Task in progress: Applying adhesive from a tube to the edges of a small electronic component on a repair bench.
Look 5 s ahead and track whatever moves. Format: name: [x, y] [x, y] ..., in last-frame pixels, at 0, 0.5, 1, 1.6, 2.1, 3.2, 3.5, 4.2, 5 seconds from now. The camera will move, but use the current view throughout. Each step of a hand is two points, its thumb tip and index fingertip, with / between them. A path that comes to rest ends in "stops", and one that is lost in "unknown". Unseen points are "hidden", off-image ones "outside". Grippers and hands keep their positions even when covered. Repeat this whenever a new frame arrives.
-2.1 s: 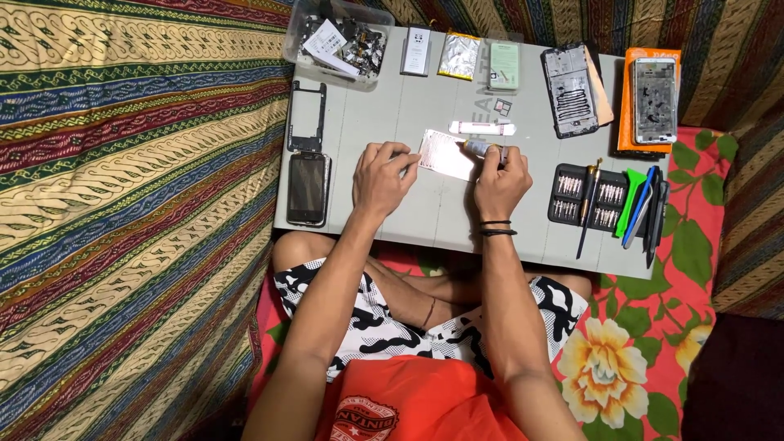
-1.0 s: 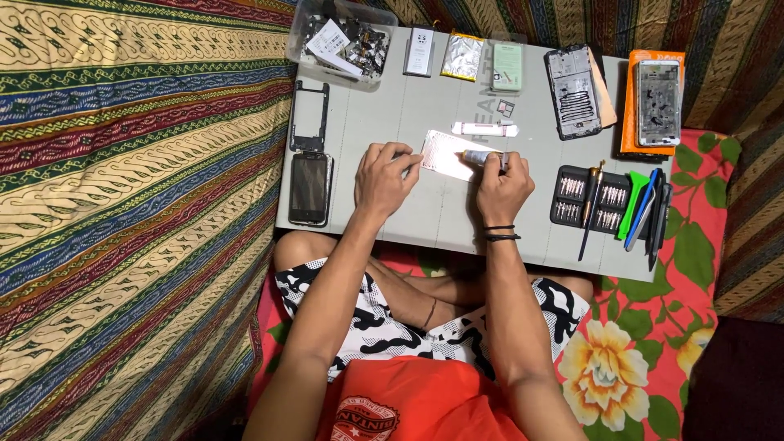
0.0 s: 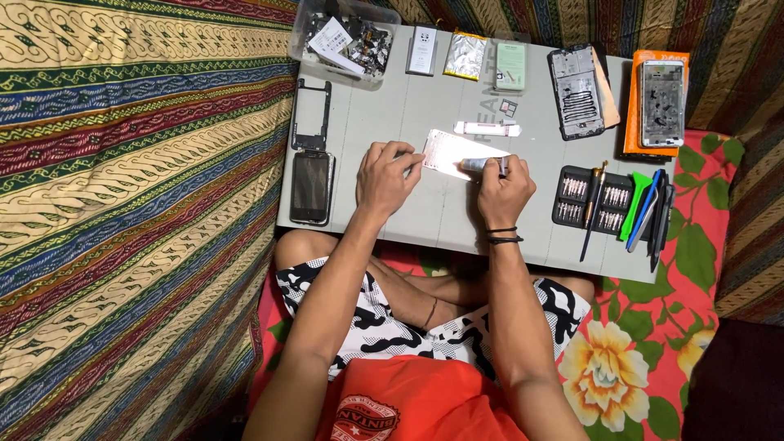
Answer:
grey adhesive tube: [483, 165] [481, 168] [481, 169] [482, 168] [484, 166] [488, 159] [488, 157] [490, 154] [492, 151]

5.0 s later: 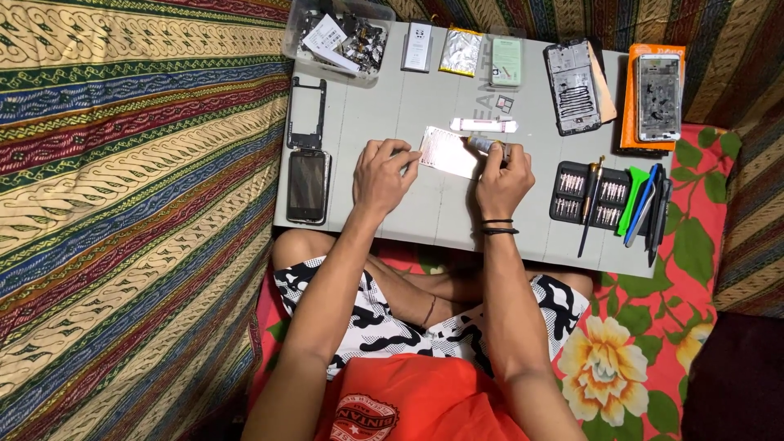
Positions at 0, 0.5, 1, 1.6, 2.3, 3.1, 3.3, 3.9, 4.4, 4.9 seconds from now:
grey adhesive tube: [489, 147] [489, 149] [487, 153] [487, 157] [484, 161] stops
right hand: [498, 145]/[497, 162] [499, 147]/[497, 163] [497, 150]/[497, 167] [497, 153]/[498, 170] [494, 156]/[496, 173] stops

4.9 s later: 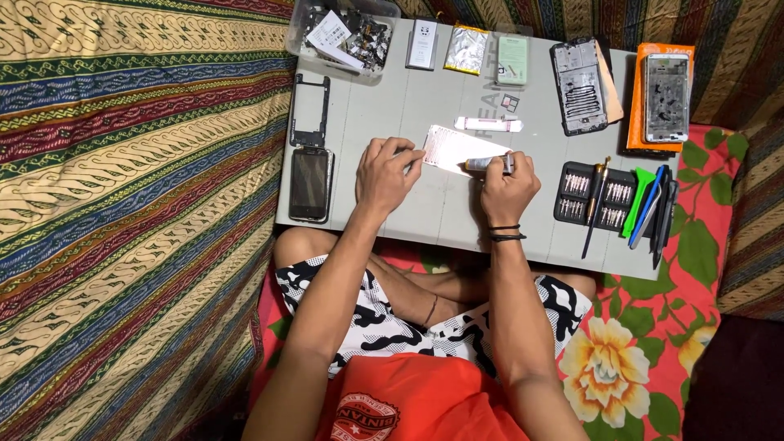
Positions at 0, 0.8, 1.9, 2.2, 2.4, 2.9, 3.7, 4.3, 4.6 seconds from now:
grey adhesive tube: [488, 163] [491, 157] [495, 151] [495, 150] [494, 148] [496, 147] [514, 147] [520, 137] [526, 141]
right hand: [497, 159]/[501, 175] [501, 153]/[503, 169] [504, 147]/[504, 164] [506, 146]/[504, 163] [505, 146]/[505, 163] [506, 144]/[504, 161] [525, 145]/[515, 159] [531, 138]/[526, 140] [537, 137]/[532, 132]

